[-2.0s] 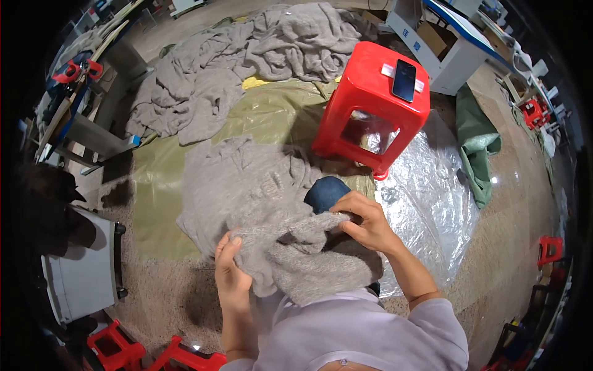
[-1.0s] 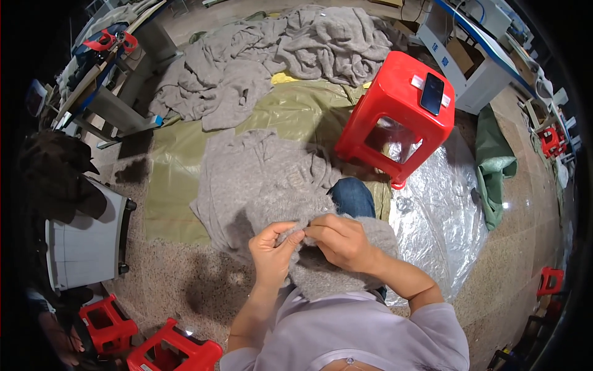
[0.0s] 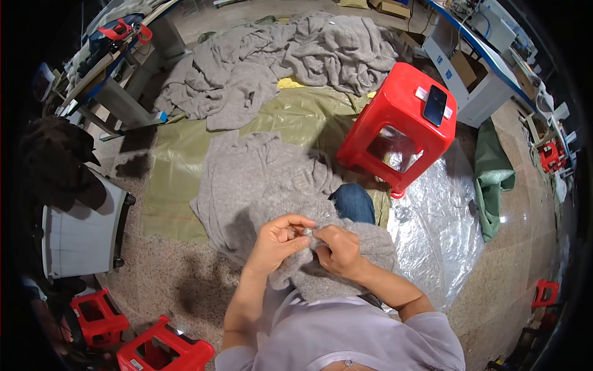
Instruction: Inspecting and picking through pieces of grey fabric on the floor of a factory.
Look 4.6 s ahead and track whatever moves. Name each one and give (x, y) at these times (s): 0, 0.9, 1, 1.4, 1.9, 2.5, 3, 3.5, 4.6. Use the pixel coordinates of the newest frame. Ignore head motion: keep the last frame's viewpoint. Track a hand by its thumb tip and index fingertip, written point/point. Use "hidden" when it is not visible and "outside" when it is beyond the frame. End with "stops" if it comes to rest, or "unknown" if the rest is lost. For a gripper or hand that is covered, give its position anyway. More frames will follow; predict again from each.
grey knit sweater: (320, 250) (338, 254) (324, 219) outside hidden hidden hidden hidden hidden
grey knit sweater: (252, 178) (252, 178) (252, 178) (252, 178) (247, 202) (238, 178) (243, 83) (389, 176) (342, 226)
left hand: (311, 239)/(312, 225) (340, 280)/(350, 270) (311, 168)/(320, 154) (237, 10)/outside (237, 267)/(221, 270) (217, 203)/(222, 200) unknown
right hand: (319, 242)/(317, 233) (377, 269)/(371, 261) (383, 215)/(381, 206) (378, 177)/(378, 176) (345, 208)/(342, 204) (313, 199)/(311, 195) unknown

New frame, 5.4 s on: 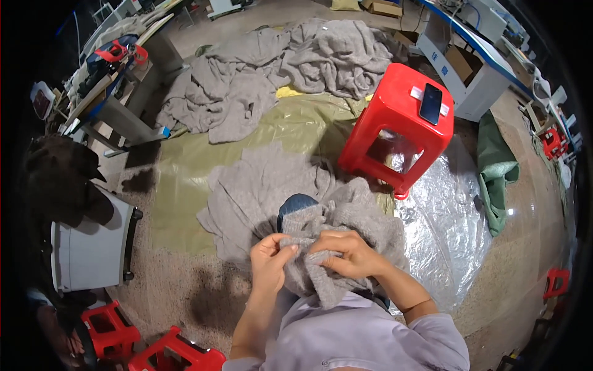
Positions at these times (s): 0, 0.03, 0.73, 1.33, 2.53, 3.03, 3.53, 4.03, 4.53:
left hand: (294, 247)/(292, 239) (292, 244)/(291, 236) (291, 228)/(289, 224) (294, 244)/(297, 239) (290, 256)/(292, 252) (298, 233)/(299, 235) (309, 243)/(307, 237) (293, 237)/(294, 229) (284, 235)/(291, 234)
right hand: (323, 262)/(314, 255) (320, 265)/(310, 257) (329, 260)/(311, 249) (315, 258)/(309, 249) (342, 221)/(346, 218) (354, 214)/(351, 211) (317, 233)/(321, 229) (314, 250)/(314, 239) (399, 223)/(390, 210)

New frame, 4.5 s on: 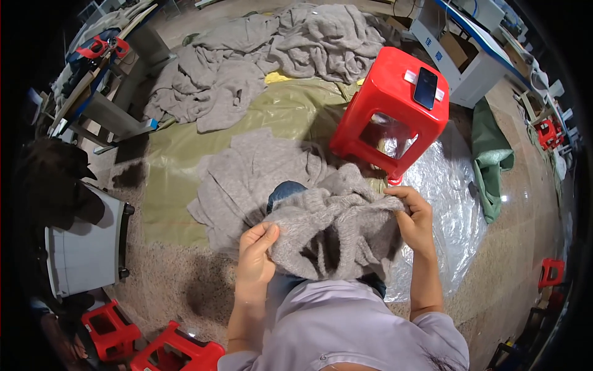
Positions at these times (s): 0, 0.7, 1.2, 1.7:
left hand: (274, 226)/(281, 225) (307, 237)/(306, 230) (298, 239)/(298, 232) (240, 259)/(240, 249)
right hand: (394, 211)/(385, 198) (327, 245)/(320, 237) (317, 245)/(315, 233) (341, 229)/(335, 221)

